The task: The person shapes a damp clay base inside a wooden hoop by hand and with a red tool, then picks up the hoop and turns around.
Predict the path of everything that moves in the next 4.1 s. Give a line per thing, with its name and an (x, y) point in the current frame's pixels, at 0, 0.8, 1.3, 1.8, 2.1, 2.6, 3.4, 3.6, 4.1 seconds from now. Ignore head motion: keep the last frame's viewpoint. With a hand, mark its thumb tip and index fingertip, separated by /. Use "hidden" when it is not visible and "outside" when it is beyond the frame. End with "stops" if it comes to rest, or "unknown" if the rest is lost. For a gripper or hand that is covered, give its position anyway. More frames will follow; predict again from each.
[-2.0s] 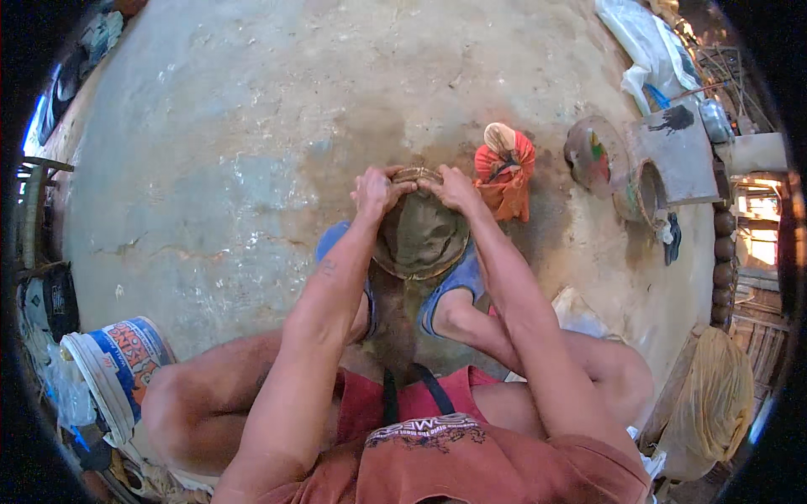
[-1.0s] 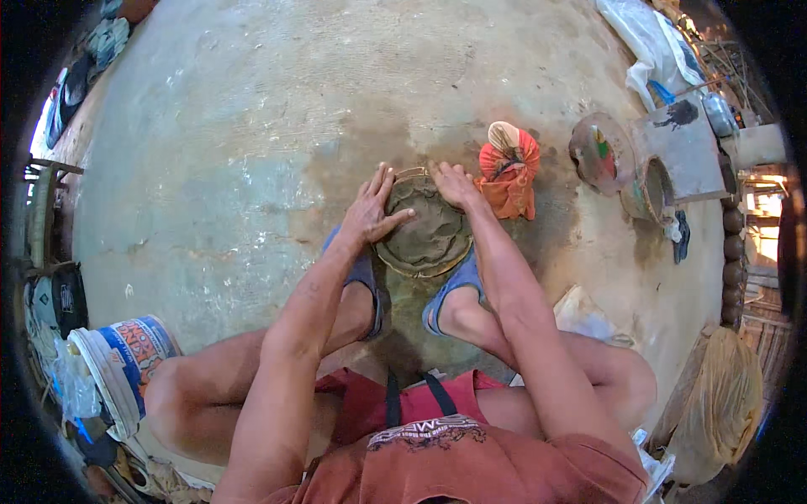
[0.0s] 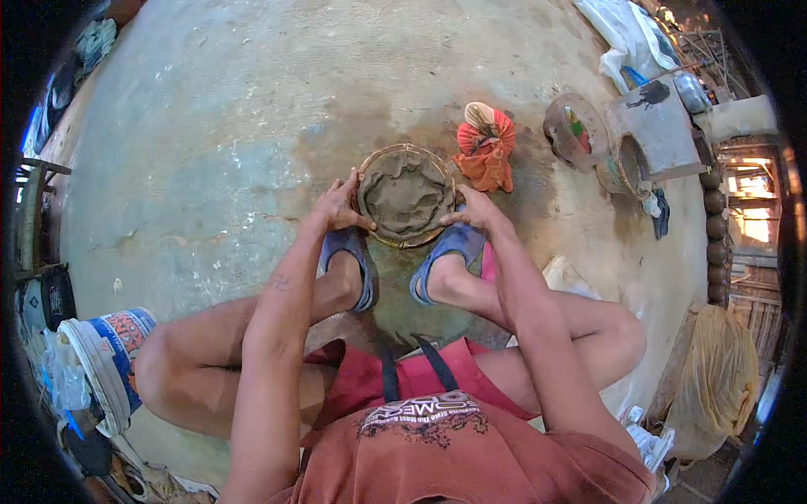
left hand: (369, 231)/(350, 170) (375, 238)/(353, 169) (394, 243)/(366, 172) (390, 234)/(355, 168) stops
right hand: (441, 225)/(450, 193) (428, 224)/(459, 191) (416, 233)/(455, 181) (403, 242)/(445, 180) (403, 234)/(457, 183) (414, 229)/(460, 183) (421, 206)/(447, 202) stops

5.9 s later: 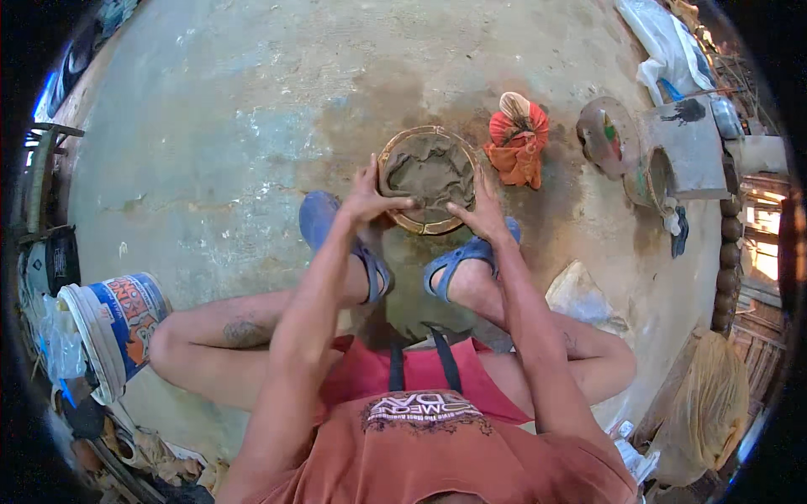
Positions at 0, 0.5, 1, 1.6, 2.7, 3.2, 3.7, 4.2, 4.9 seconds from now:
left hand: (408, 209)/(367, 154) (392, 191)/(370, 154) (397, 179)/(377, 161) (415, 210)/(394, 161) (417, 209)/(395, 139) (429, 188)/(399, 123) (431, 178)/(404, 125) (434, 162)/(409, 126) (437, 146)/(410, 120)
right hand: (448, 209)/(481, 163) (444, 208)/(477, 163) (444, 208)/(479, 164) (443, 208)/(478, 165) (434, 212)/(484, 164) (434, 197)/(486, 162) (441, 186)/(476, 166) (445, 169)/(476, 162) (453, 156)/(474, 162)

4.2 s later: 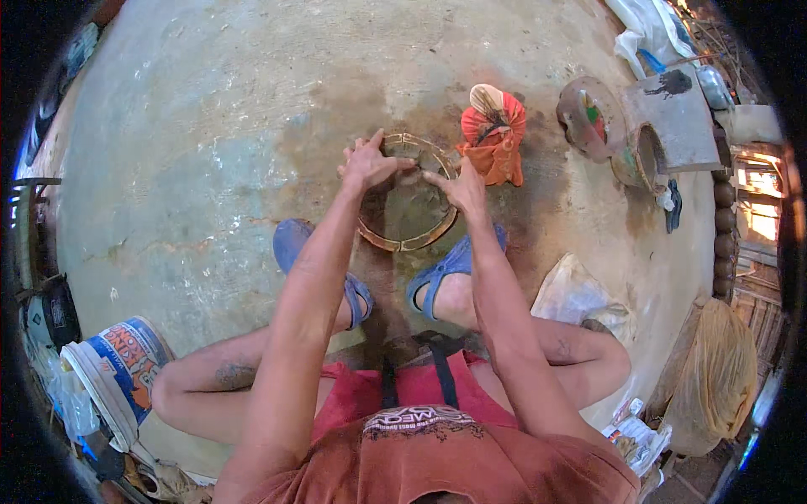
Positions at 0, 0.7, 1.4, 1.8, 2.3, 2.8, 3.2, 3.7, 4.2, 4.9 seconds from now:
wooden hoop filled with clay: (403, 193) (400, 192) (408, 209) (414, 213) (414, 214) (426, 215) (416, 216) (408, 219) stops
left hand: (410, 171)/(380, 134) (411, 154)/(380, 128) (377, 179)/(367, 162) (381, 174)/(375, 157) (417, 153)/(419, 144) (441, 158)/(437, 152) (371, 168)/(361, 156) (400, 259)/(413, 261) stops
right hand: (422, 177)/(456, 164) (430, 161)/(453, 163) (460, 179)/(462, 178) (468, 188)/(474, 190) (444, 167)/(448, 165) (452, 213)/(454, 214) (450, 191)/(451, 182) (426, 243)/(432, 239) (434, 204)/(439, 200) (421, 277)/(427, 271)

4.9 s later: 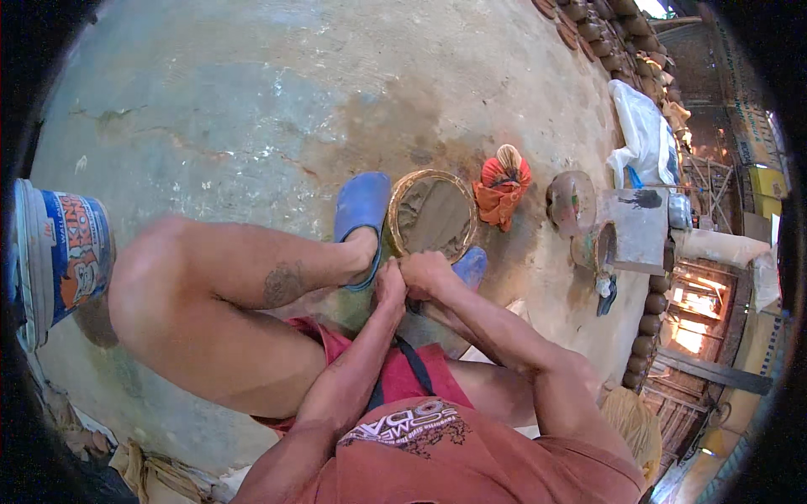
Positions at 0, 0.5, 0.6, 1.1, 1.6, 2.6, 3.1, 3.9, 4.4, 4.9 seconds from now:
left hand: (390, 255)/(401, 261) (401, 251)/(405, 257) (398, 249)/(401, 257) (408, 253)/(411, 267) (392, 252)/(402, 259) (398, 258)/(398, 265) (400, 251)/(403, 259) (399, 251)/(393, 263) (404, 256)/(405, 266) (409, 263)/(410, 268)
right hand: (410, 272)/(414, 270) (428, 188)/(431, 188) (418, 196)/(421, 197) (431, 258)/(436, 255) (401, 213)/(404, 213) (459, 225)/(461, 226) (407, 282)/(414, 273) (412, 269)/(416, 270) (425, 249)/(430, 246) (432, 270)/(434, 266)

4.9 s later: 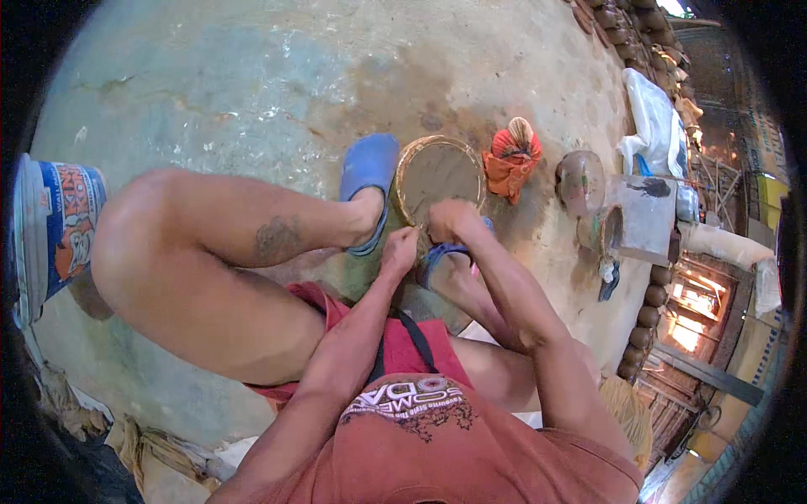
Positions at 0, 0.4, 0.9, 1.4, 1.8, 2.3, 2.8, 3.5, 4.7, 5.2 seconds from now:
flat red scraper tool: (474, 262) (474, 262) (474, 262) (474, 262) (474, 262) (474, 262) (474, 262) (474, 262) (485, 175) (466, 155)
small lump of clay: hidden hidden (451, 211) (713, 308) (599, 393) hidden hidden hidden hidden hidden
left hand: (413, 229)/(414, 235) (389, 225)/(396, 228) (422, 202)/(429, 193) (537, 83)/(525, 49) (401, 108)/(400, 100) (424, 122)/(421, 112) (461, 145)/(445, 141) (464, 139)/(442, 137) (407, 205)/(370, 184) (416, 218)/(376, 184)
right hand: (437, 237)/(439, 233) (404, 232)/(409, 231) (463, 220)/(468, 203) (705, 309)/(726, 300) (587, 384)/(598, 391) (464, 327)/(471, 324) (463, 180)/(474, 183) (460, 158)/(472, 169) (479, 182)/(481, 178) (462, 164)/(463, 167)

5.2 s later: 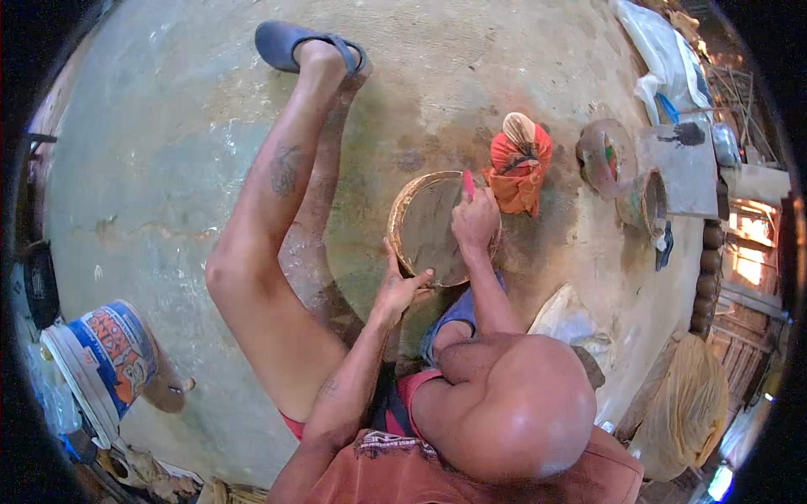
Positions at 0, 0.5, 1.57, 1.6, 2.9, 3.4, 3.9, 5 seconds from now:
flat red scraper tool: (468, 185) (410, 215) (448, 282) (450, 281) (445, 248) (466, 215) (435, 239) (431, 223)
left hand: (431, 272)/(384, 242) (436, 280)/(387, 239) (391, 271)/(400, 266) (393, 270)/(399, 267) (424, 267)/(392, 255) (388, 266)/(398, 265) (416, 268)/(427, 275) (407, 264)/(423, 265)
right hand: (467, 195)/(470, 197) (431, 222)/(425, 209) (461, 277)/(452, 273) (464, 278)/(455, 273) (444, 277)/(445, 271) (467, 232)/(468, 234) (445, 261)/(442, 249) (452, 248)/(450, 232)

